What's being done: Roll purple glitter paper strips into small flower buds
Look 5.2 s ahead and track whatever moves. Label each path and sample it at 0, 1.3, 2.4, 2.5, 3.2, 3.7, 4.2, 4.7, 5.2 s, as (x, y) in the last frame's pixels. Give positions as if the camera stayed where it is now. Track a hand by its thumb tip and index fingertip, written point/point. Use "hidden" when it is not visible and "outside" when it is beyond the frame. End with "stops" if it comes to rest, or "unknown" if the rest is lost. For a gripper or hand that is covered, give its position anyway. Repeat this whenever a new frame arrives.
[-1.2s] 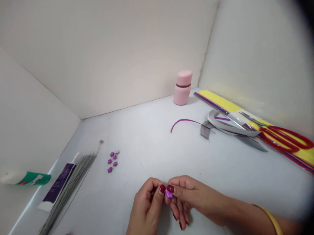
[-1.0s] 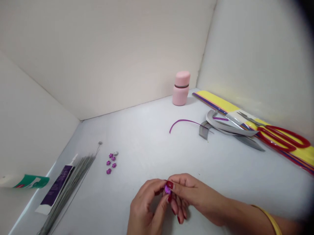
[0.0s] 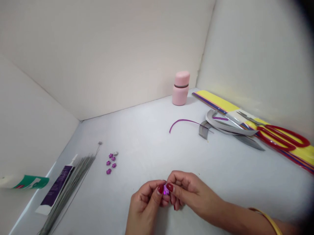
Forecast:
small purple glitter paper bud: (166, 190) (167, 183) (170, 193) (171, 192) (170, 186) (168, 187) (169, 190) stops
left hand: (164, 185)/(167, 186) (164, 192)/(165, 183) (164, 200)/(170, 191) (165, 202)/(170, 191) (165, 195)/(168, 185) (163, 194)/(167, 186) (162, 194)/(169, 192) (162, 194)/(169, 189) (164, 195)/(170, 193)
right hand: (166, 185)/(170, 194) (168, 178)/(171, 190) (169, 185)/(174, 206) (170, 185)/(173, 206) (169, 177)/(175, 197) (168, 180)/(174, 198) (169, 181)/(175, 202) (168, 181)/(176, 201) (170, 183)/(177, 204)

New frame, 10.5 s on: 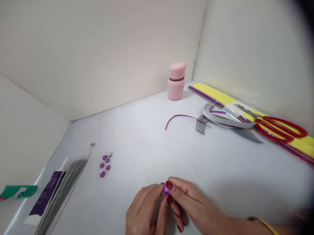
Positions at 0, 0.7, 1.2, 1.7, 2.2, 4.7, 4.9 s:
left hand: (161, 198)/(165, 189) (159, 197)/(166, 188) (166, 197)/(169, 186) (157, 191)/(163, 188) (158, 196)/(163, 194) unknown
right hand: (165, 181)/(172, 205) (165, 183)/(170, 204) (168, 184)/(170, 207) (167, 192)/(158, 193) (170, 193)/(167, 205) (170, 189)/(163, 190) (170, 188)/(163, 189)

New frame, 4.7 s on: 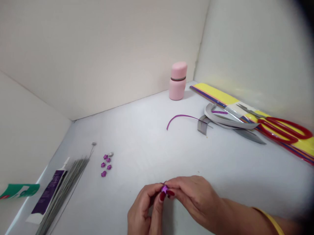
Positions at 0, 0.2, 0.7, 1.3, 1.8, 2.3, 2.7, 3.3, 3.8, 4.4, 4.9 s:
right hand: (172, 189)/(165, 191) (172, 189)/(165, 189) (176, 191)/(162, 193) (172, 191)/(163, 194) (166, 187)/(166, 197) (167, 190)/(161, 192) (168, 189)/(160, 193) (167, 189)/(162, 195) (169, 191)/(164, 200) (170, 190)/(163, 193) (164, 184)/(166, 193)

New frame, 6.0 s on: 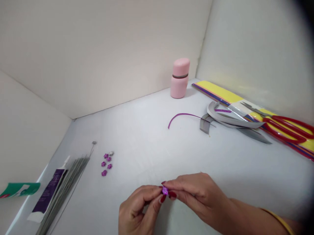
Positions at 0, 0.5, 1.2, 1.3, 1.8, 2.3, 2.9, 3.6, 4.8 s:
left hand: (163, 197)/(166, 195) (162, 196)/(169, 196) (162, 195)/(164, 189) (160, 195)/(165, 191) (161, 196)/(168, 195) (161, 194)/(166, 190) stops
right hand: (171, 192)/(161, 195) (172, 193)/(164, 197) (172, 189)/(164, 191) (171, 190)/(162, 191) (172, 193)/(164, 196) (168, 181)/(169, 192) (166, 187)/(166, 197) (171, 193)/(169, 207) (177, 193)/(168, 200)

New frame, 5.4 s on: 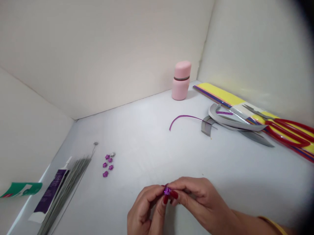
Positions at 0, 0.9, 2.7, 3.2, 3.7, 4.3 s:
small purple glitter paper bud: (167, 191) (167, 193) (164, 189) (161, 189) (158, 188) (156, 190)
red-handled scissors: (277, 126) (277, 126) (277, 126) (277, 118) (301, 118) (188, 200)
right hand: (171, 193)/(165, 196) (171, 194)/(166, 195) (171, 185)/(168, 192) (291, 122)/(279, 115) (289, 126)/(296, 109) (192, 215)/(180, 200)

